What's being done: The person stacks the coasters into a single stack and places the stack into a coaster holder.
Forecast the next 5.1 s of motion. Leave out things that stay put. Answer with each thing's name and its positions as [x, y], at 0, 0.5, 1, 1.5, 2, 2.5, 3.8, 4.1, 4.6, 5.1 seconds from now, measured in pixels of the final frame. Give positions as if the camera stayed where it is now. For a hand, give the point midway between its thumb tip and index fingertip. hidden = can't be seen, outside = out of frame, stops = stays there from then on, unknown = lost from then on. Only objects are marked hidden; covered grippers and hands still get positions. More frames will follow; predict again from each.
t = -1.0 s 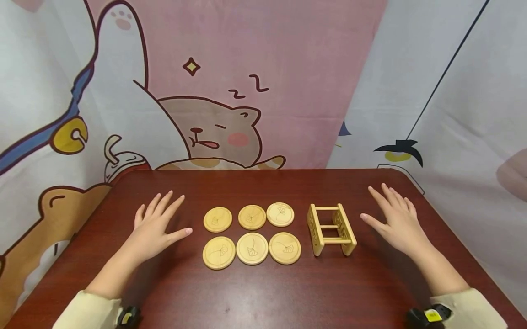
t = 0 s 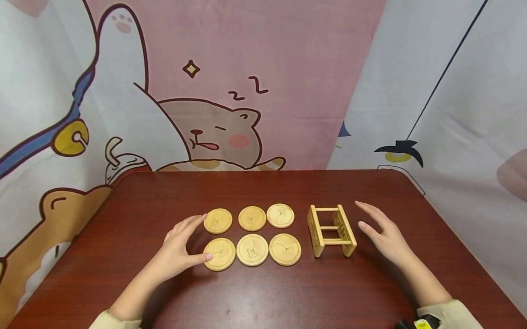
round bamboo coaster: [219, 254] [219, 254] [219, 254] [219, 254] [219, 254] [219, 253] [219, 249] [223, 249] [232, 248] [239, 246]
left hand: [215, 236] [219, 248] [224, 254] [226, 256] [226, 256] [226, 256] [227, 252] [230, 252] [238, 250] [246, 247]
right hand: [364, 213] [360, 218] [356, 221] stops

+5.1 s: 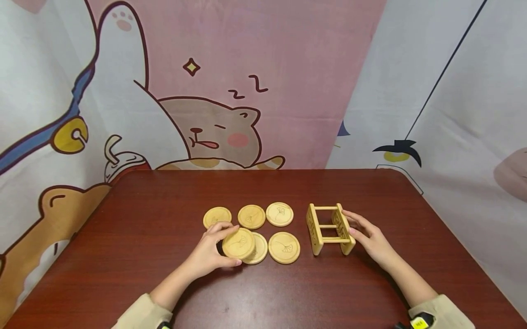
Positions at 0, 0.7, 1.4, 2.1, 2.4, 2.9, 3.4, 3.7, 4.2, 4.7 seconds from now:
round bamboo coaster: [239, 244] [252, 243] [265, 244] [276, 243] [281, 244] stops
left hand: [246, 245] [259, 246] [271, 246] [283, 246] [287, 246] [290, 247] [290, 248] [290, 248] [287, 246] [272, 245]

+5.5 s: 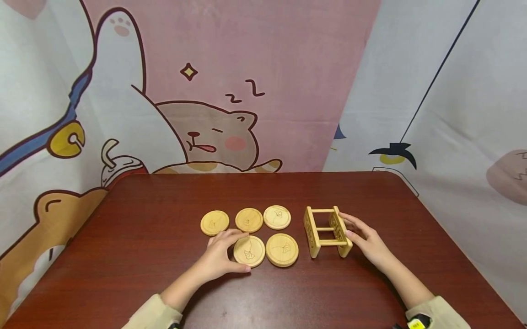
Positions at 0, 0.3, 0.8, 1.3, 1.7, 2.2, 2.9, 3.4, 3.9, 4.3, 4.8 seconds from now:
pale round bamboo coaster: [249, 250] [249, 251] [249, 251] [248, 251] [246, 247] [247, 241] [256, 238] [267, 239] [276, 242] [280, 244] [282, 246]
left hand: [256, 253] [255, 253] [254, 254] [254, 253] [252, 250] [252, 244] [262, 241] [273, 242] [281, 244] [286, 247] [287, 248]

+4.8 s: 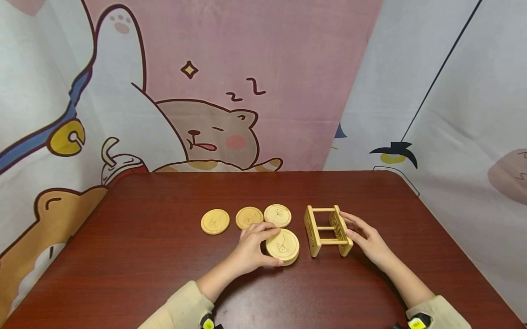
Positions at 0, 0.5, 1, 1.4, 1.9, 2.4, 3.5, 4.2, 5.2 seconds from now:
left hand: [288, 247] [288, 248] [288, 248] [285, 245] [270, 233] [249, 225] [226, 218] [224, 221] [223, 223]

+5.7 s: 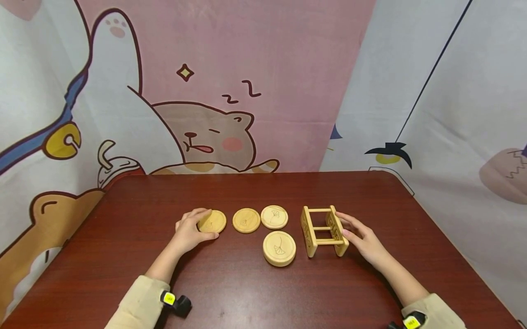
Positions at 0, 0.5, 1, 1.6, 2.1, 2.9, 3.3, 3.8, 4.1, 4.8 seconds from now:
round bamboo coaster: [212, 222] [212, 220] [213, 220] [218, 220] [227, 222] [245, 229] [254, 233] [263, 238] [266, 238] [273, 242]
left hand: [220, 223] [220, 222] [221, 220] [228, 221] [236, 224] [254, 231] [263, 236] [272, 239] [275, 240] [282, 244]

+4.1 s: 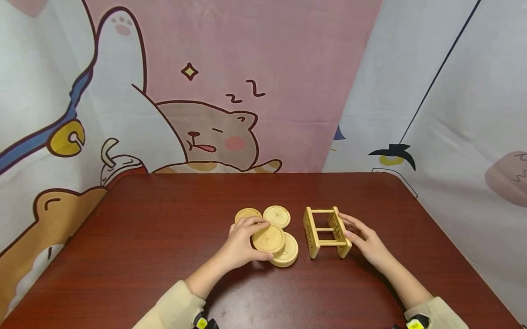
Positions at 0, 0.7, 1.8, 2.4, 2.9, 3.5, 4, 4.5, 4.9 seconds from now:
round bamboo coaster: [268, 239] [275, 242] [282, 245] stops
left hand: [277, 241] [284, 244] [290, 248] [291, 247] [275, 227] [261, 219] stops

